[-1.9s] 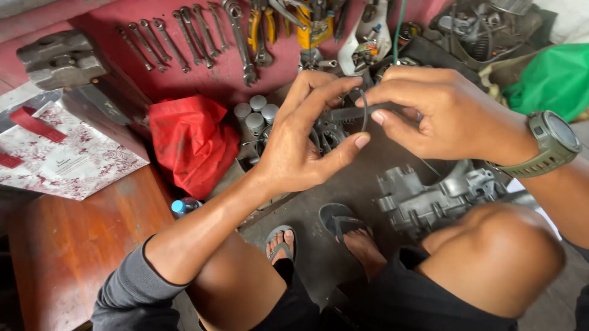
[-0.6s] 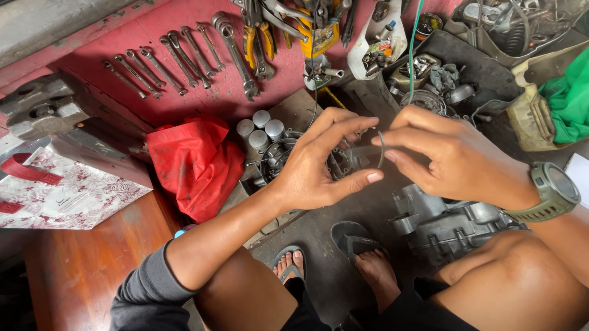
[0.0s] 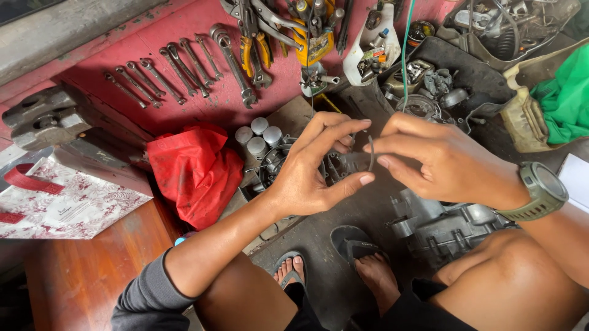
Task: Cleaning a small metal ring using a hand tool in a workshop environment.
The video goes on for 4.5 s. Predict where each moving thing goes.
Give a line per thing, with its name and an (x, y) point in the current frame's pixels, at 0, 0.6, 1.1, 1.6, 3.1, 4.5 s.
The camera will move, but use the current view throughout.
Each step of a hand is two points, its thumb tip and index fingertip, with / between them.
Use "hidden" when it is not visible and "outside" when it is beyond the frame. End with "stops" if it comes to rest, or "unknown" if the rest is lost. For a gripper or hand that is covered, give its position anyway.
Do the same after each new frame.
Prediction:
left hand: (371, 176)/(367, 125) (368, 179)/(369, 128) (369, 180)/(368, 125) (370, 181)/(369, 129) (369, 174)/(362, 123) (366, 169)/(355, 123)
right hand: (382, 163)/(367, 152) (383, 165)/(368, 158) (383, 161)/(371, 150) (383, 157)/(373, 141) (381, 150)/(368, 139) (379, 155)/(367, 143)

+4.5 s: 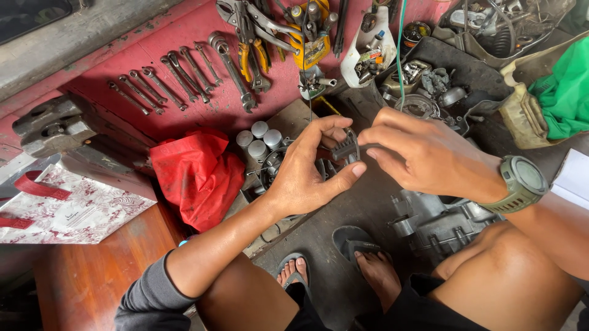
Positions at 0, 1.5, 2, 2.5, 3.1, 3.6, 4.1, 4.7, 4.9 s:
small dark cleaning brush: (354, 147) (355, 156) (357, 148) (356, 147) (355, 146) (351, 158) (352, 160) stops
right hand: (373, 153)/(361, 142) (371, 160)/(363, 149) (375, 150)/(364, 140) (372, 150)/(364, 140) (372, 150)/(363, 140) (371, 161)/(362, 152) (375, 163)/(361, 157) stops

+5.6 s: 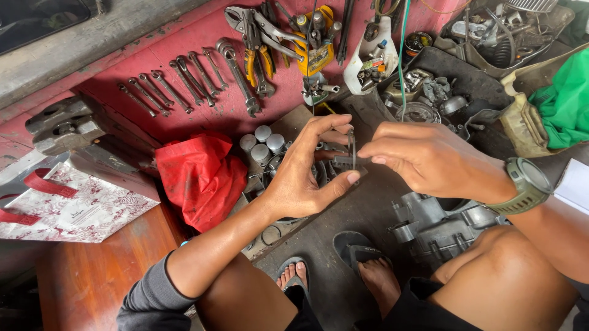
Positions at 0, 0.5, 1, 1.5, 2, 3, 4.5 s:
thin metal ring: (352, 151) (354, 150) (357, 154) (369, 154) (408, 154) stops
small dark cleaning brush: (352, 162) (354, 160) (354, 165) (365, 165) (400, 167) (403, 160) (403, 162)
left hand: (357, 173)/(348, 119) (357, 174)/(350, 122) (361, 179)/(352, 124) (371, 179)/(366, 124) (405, 182)/(408, 122) stops
right hand: (377, 158)/(362, 155) (379, 158)/(363, 153) (378, 163)/(360, 157) (392, 163)/(374, 159) (431, 165)/(410, 161) (432, 161)/(414, 151) (429, 161)/(412, 155)

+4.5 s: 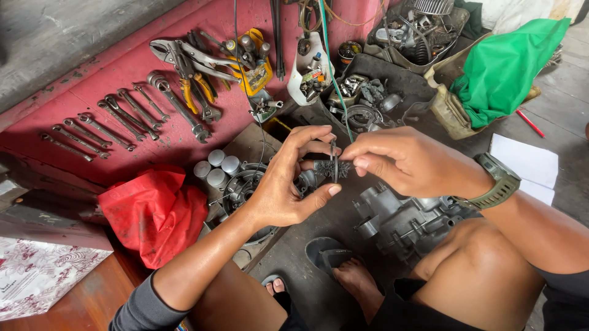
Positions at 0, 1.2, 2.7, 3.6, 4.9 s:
thin metal ring: (334, 161) (326, 162) (289, 164) (284, 166) (284, 161)
small dark cleaning brush: (337, 166) (325, 166) (288, 165) (290, 165) (289, 171)
left hand: (339, 186)/(329, 132) (332, 187)/(321, 133) (296, 188)/(279, 135) (289, 189)/(285, 150) (290, 187)/(277, 136)
right hand: (357, 162)/(344, 158) (345, 172)/(334, 158) (308, 167)/(302, 156) (310, 167)/(303, 152) (302, 170)/(294, 164)

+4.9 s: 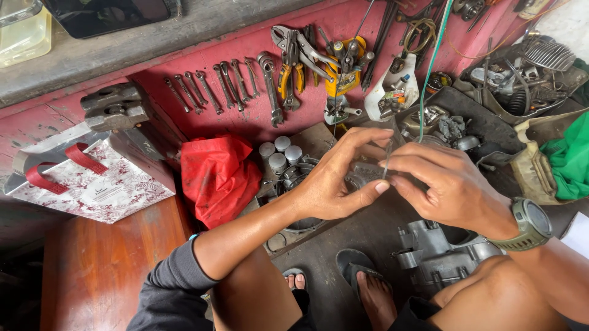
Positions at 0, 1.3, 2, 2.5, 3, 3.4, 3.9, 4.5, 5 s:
thin metal ring: (387, 158) (389, 163) (393, 168) (406, 168) (413, 173) (410, 172) (397, 172) (388, 170) (387, 172)
small dark cleaning brush: (377, 171) (378, 176) (384, 170) (398, 172) (409, 167) (405, 183) (398, 171) (385, 167) (385, 169)
left hand: (385, 184)/(389, 134) (389, 188)/(393, 135) (391, 192)/(395, 140) (403, 194)/(406, 138) (413, 199)/(412, 140) (410, 197)/(410, 141) (400, 196)/(405, 142) (394, 192)/(396, 145) (393, 195)/(394, 146)
right hand: (390, 174)/(386, 165) (397, 177)/(386, 171) (401, 173)/(391, 162) (414, 177)/(405, 164) (427, 173)/(419, 160) (412, 190)/(406, 178) (407, 178)/(404, 166) (397, 170)/(394, 163) (395, 171)/(391, 162)

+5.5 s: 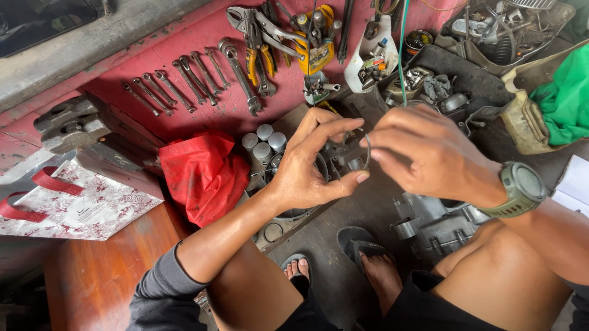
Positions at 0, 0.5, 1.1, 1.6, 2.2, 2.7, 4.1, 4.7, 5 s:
thin metal ring: (357, 150) (353, 149) (284, 149) (273, 130) (269, 130) (266, 153) (237, 156) (250, 152) (260, 143)
small dark cleaning brush: (357, 151) (362, 137) (312, 146) (307, 119) (304, 120) (297, 134) (285, 147) (274, 155) (281, 150)
left hand: (367, 173)/(358, 122) (364, 172)/(355, 123) (299, 170)/(272, 130) (136, 82)/(55, 56) (131, 61)/(58, 40) (283, 191)/(243, 124) (225, 169)/(228, 128) (243, 160)/(245, 133) (248, 152)/(256, 126)
right hand: (370, 152)/(367, 145) (377, 134)/(373, 127) (292, 162)/(291, 161) (289, 133)/(299, 139) (285, 132)/(295, 136) (277, 151)/(281, 153) (299, 156)/(292, 139) (286, 156)/(277, 150) (291, 154)/(284, 146)

